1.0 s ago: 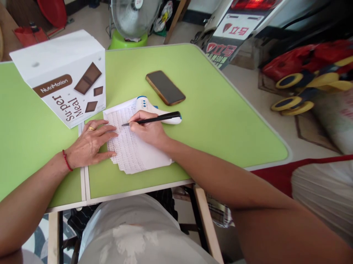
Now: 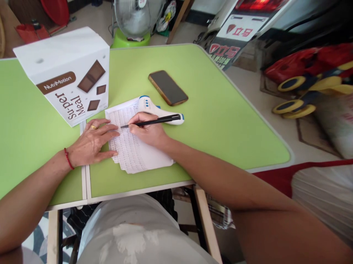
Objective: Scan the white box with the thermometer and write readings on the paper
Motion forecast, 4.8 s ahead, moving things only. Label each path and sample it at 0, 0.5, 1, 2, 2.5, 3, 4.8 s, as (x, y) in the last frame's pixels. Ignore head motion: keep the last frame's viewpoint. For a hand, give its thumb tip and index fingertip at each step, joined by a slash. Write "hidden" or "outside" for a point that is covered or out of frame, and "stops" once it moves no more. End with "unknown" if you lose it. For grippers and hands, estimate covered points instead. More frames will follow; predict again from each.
white NutriMotion box: (70, 76) (70, 76) (70, 76) (70, 76) (70, 76) (70, 76) (90, 94)
white and blue infrared thermometer: (158, 111) (158, 111) (158, 111) (158, 111) (158, 111) (158, 111) (130, 133)
left hand: (118, 153)/(119, 136) (118, 154)/(119, 136) (118, 153)/(119, 136) (118, 153)/(119, 136) (118, 153)/(119, 136) (118, 153)/(119, 136) (94, 119)/(78, 105)
right hand: (130, 127)/(129, 128) (131, 126)/(130, 128) (131, 126)/(131, 128) (133, 125)/(132, 127) (134, 124)/(133, 127) (134, 125)/(134, 126) (126, 153)/(128, 145)

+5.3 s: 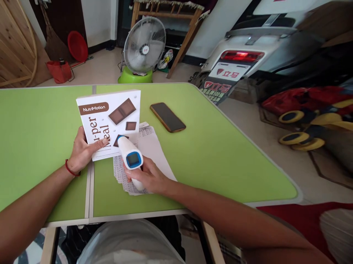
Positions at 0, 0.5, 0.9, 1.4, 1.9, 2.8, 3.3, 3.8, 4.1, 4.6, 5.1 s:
white NutriMotion box: (109, 123) (110, 123) (110, 124) (110, 124) (109, 123) (88, 108) (85, 106) stops
white and blue infrared thermometer: (131, 159) (131, 159) (132, 160) (131, 160) (131, 160) (155, 132) (155, 133) (163, 136) stops
black pen: hidden hidden hidden hidden hidden (144, 161) (144, 161) (145, 161) (151, 152) (161, 150) (161, 146)
left hand: (108, 142)/(95, 128) (109, 142)/(96, 128) (109, 142)/(96, 127) (109, 142)/(96, 128) (108, 143)/(95, 127) (93, 131)/(75, 118) (95, 130)/(73, 115) (100, 142)/(55, 108) (117, 157)/(123, 141) (122, 170)/(126, 158) (122, 172)/(127, 158)
right hand: (122, 173)/(125, 167) (122, 173)/(127, 171) (122, 173)/(126, 171) (122, 173)/(126, 170) (122, 175)/(126, 170) (154, 139)/(157, 135) (155, 140)/(158, 137) (140, 151)/(140, 143) (146, 140)/(139, 135) (139, 142)/(135, 145) (136, 150)/(136, 150)

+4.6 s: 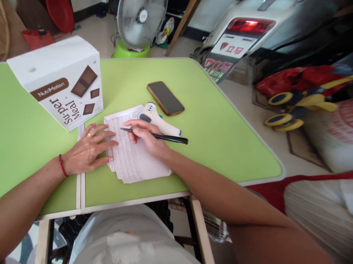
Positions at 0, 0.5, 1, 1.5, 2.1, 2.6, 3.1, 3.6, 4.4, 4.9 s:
right hand: (131, 128)/(127, 132) (128, 137)/(129, 137) stops

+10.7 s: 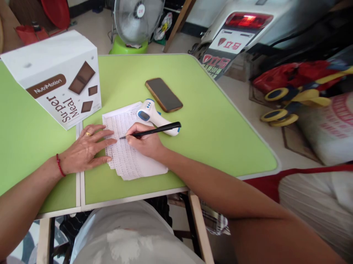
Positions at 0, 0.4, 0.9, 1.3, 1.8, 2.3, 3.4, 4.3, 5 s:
white NutriMotion box: (59, 78) (59, 78) (59, 78) (59, 78) (59, 78) (59, 78) (59, 78) (59, 78) (69, 87)
white and blue infrared thermometer: (156, 117) (156, 117) (156, 117) (156, 117) (156, 117) (156, 117) (156, 117) (156, 117) (147, 113)
black pen: (151, 131) (149, 132) (150, 132) (150, 131) (151, 131) (151, 131) (153, 128) (146, 140) (135, 135)
right hand: (128, 136)/(128, 140) (126, 138)/(128, 140) (127, 138)/(128, 140) (127, 138)/(128, 139) (128, 137)/(130, 139) (128, 137)/(130, 139) (130, 135)/(131, 137) (135, 129)/(126, 130) (148, 122)/(152, 116)

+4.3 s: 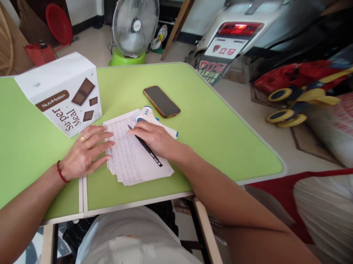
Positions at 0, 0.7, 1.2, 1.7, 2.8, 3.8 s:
white NutriMotion box: (65, 94) (73, 100) (78, 103) (95, 114) stops
white and blue infrared thermometer: (154, 121) (147, 120) (137, 134) (123, 152) stops
black pen: (146, 146) (135, 141) stops
right hand: (135, 135)/(127, 136) (149, 127)/(152, 122) (128, 153)/(129, 144) (116, 168)/(122, 165) (115, 169)/(118, 167) (115, 170)/(118, 166)

